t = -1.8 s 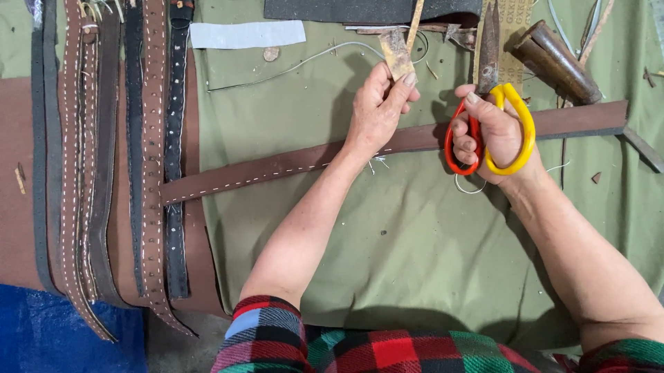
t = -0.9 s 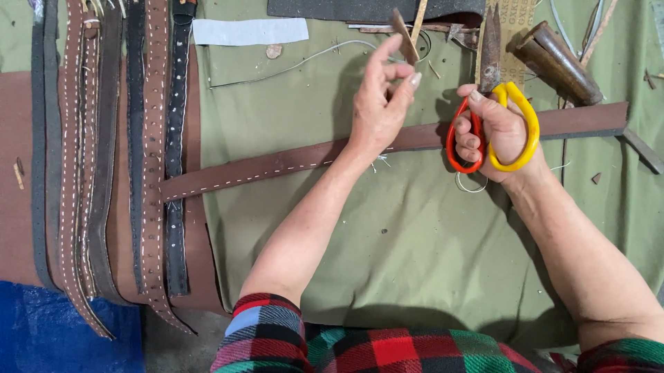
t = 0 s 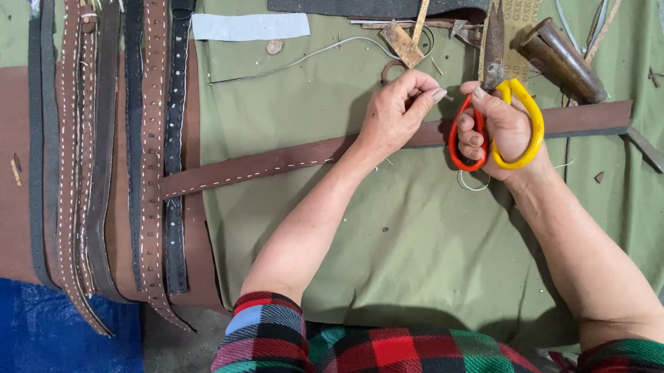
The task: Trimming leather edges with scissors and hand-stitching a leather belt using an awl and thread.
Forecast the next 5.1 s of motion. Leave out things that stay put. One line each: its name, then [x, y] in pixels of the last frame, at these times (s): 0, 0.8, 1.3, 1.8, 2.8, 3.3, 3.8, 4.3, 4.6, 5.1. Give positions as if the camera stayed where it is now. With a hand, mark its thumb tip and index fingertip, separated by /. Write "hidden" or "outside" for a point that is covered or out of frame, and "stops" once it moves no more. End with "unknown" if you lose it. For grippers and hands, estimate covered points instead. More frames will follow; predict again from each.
red and yellow scissors: [495, 98] [494, 101] [562, 224] [613, 249] stops
partly stitched brown leather belt: [418, 136] [418, 136] [418, 136] [400, 142] [373, 150] [370, 139] [364, 138] [350, 143] [343, 144] [351, 141]
wooden-handled awl: hidden hidden [514, 174] [514, 174] [514, 174] [514, 174] [514, 174] [527, 156] [535, 144] [443, 189]
white stitching thread: [474, 183] [474, 183] [474, 183] [474, 183] [474, 183] [355, 185] [307, 246] stops
left hand: [440, 94]/[434, 98] [443, 107]/[442, 108] [423, 91]/[423, 99] [397, 150]/[395, 125] [371, 141]/[387, 143] [375, 145]/[388, 134] [372, 141]/[386, 130] [353, 141]/[373, 137] [351, 141]/[374, 136] [374, 134]/[383, 130]
right hand: [475, 94]/[467, 90] [472, 96]/[467, 91] [545, 246]/[565, 204] unknown

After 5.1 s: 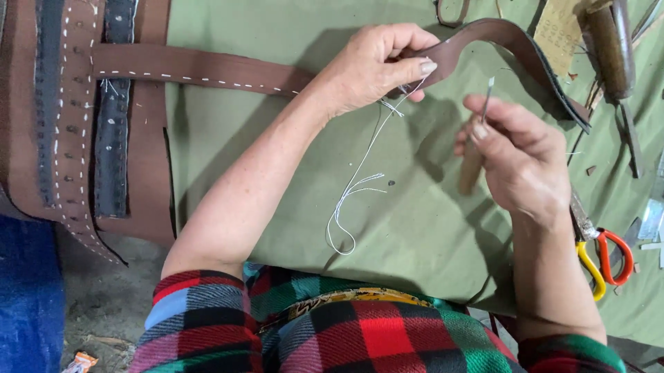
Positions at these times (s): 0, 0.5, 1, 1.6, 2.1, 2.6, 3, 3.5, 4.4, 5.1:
partly stitched brown leather belt: [441, 60] [441, 54] [445, 51] [472, 82] [490, 97] [499, 118] [499, 136] [491, 138] [496, 149] [514, 138]
wooden-handled awl: [474, 153] [457, 95] [441, 112] [462, 114] hidden hidden hidden hidden hidden hidden
left hand: [431, 66]/[441, 65] [427, 66]/[441, 56] [432, 47]/[444, 45] [452, 77]/[467, 70] [467, 98]/[485, 88] [476, 117]/[492, 106] [481, 129]/[498, 122] [474, 129]/[490, 119] [487, 135]/[499, 124] [504, 118]/[505, 122]
right hand: [476, 130]/[474, 104] [453, 100]/[446, 78] [449, 122]/[435, 106] [458, 105]/[452, 97] [463, 111]/[454, 116] [497, 179]/[486, 73] [520, 102]/[472, 95] [520, 98]/[474, 93] [535, 107]/[482, 99] [554, 95]/[502, 80]

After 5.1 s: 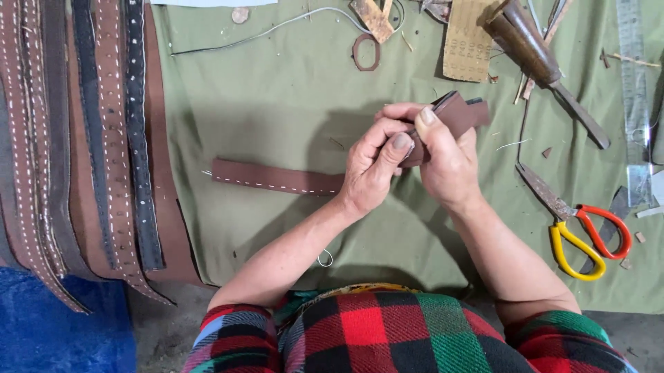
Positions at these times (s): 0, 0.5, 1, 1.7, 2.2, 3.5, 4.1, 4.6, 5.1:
partly stitched brown leather belt: [415, 151] [418, 146] [415, 145] [393, 158] [390, 148] [413, 140] [410, 139] [410, 143] [420, 143]
left hand: [403, 138]/[413, 138] [405, 129]/[415, 137] [405, 126]/[415, 128] [388, 136]/[401, 135] [379, 130]/[394, 137] [401, 127]/[412, 136] [400, 129]/[408, 136] [409, 126]/[415, 131] [416, 126]/[426, 124]
right hand: [424, 115]/[393, 109] [429, 108]/[398, 103] [419, 111]/[384, 108] [404, 119]/[372, 119] [399, 112]/[365, 111] [427, 97]/[391, 102] [425, 97]/[389, 102] [427, 108]/[384, 108] [439, 126]/[416, 141]

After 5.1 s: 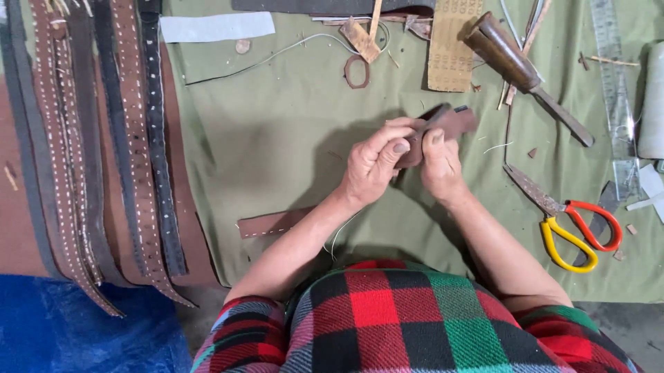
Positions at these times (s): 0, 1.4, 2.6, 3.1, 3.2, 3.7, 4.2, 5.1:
partly stitched brown leather belt: [411, 151] [389, 132] [390, 140] [394, 160] [393, 160] [390, 147] [389, 144] [389, 150]
wooden-handled awl: hidden [413, 167] [421, 164] [425, 176] [427, 183] [419, 169] [420, 166] [422, 172]
white stitching thread: [336, 238] [336, 238] [336, 238] [336, 238] [336, 238] [340, 224] [342, 217] [342, 218]
left hand: [404, 139]/[413, 136] [376, 138]/[374, 118] [377, 147]/[375, 137] [381, 158]/[384, 147] [381, 152]/[390, 138] [382, 160]/[373, 149] [366, 157]/[365, 156] [359, 153]/[361, 144]
right hand: [429, 135]/[411, 148] [412, 172]/[409, 167] [409, 177]/[415, 160] [434, 181]/[419, 174] [438, 178]/[413, 184] [432, 173]/[409, 160] [430, 172]/[411, 162] [430, 180]/[414, 175]

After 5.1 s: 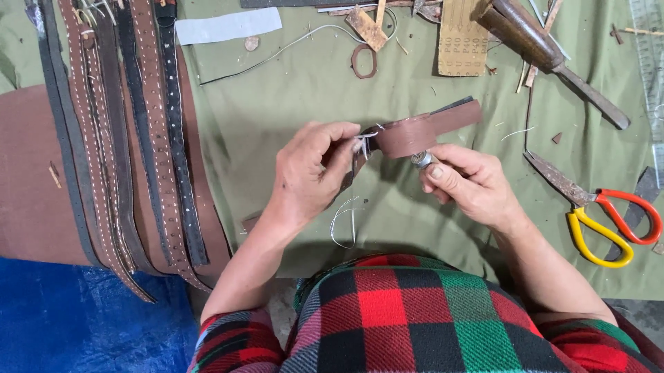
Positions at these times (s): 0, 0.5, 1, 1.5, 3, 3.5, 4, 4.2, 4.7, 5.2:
partly stitched brown leather belt: [390, 140] [390, 150] [390, 153] [392, 139] [390, 126] [390, 122] [381, 104] [381, 92] [373, 97] [370, 107]
wooden-handled awl: [424, 161] [419, 168] [418, 173] [421, 162] [421, 153] [420, 153] [407, 159] [408, 156] [415, 160] [417, 154]
left hand: [355, 143]/[356, 134] [371, 133]/[381, 132] [375, 124]/[380, 122] [366, 133]/[370, 127] [349, 124]/[355, 114] [404, 147]/[374, 109] [367, 109]/[369, 115] [365, 101]/[363, 122] [373, 97]/[368, 102] [359, 112]/[358, 115]
right hand: [433, 168]/[417, 164] [426, 176]/[409, 168] [426, 180]/[410, 168] [430, 168]/[412, 157] [418, 167]/[414, 153] [413, 165]/[409, 156] [401, 171]/[397, 168] [399, 168]/[406, 146] [420, 148]/[401, 161] [419, 146]/[406, 154]

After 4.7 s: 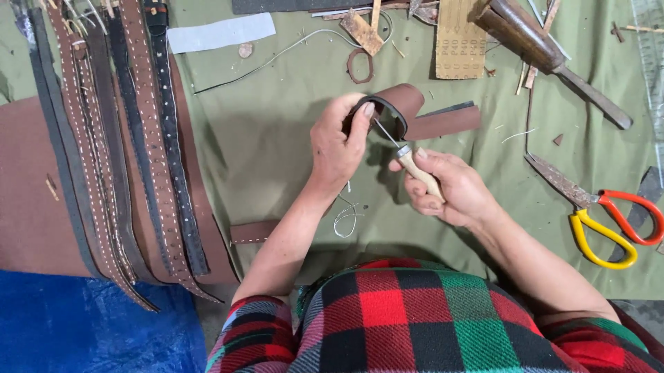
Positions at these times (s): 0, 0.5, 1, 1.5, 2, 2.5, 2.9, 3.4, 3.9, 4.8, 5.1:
partly stitched brown leather belt: [368, 104] [366, 113] [364, 96] [359, 93] [322, 98] [343, 116] [352, 117] [349, 115] [350, 121] [352, 126] [351, 127]
wooden-handled awl: [412, 166] [414, 159] [410, 153] [403, 152] [412, 153] [409, 160] stops
left hand: [368, 104]/[363, 109] [355, 118]/[353, 122] [368, 122]/[376, 101] [358, 117]/[371, 102] [334, 110]/[330, 80] [359, 134]/[344, 89] [365, 135]/[352, 90] [354, 131]/[339, 80] [362, 138]/[343, 88] [364, 141]/[362, 116] [363, 139]/[362, 111]
right hand: [417, 153]/[398, 167] [416, 151]/[403, 159] [404, 166]/[402, 140] [410, 158]/[399, 152] [416, 164]/[404, 150] [405, 170]/[399, 153] [408, 169]/[403, 152] stops

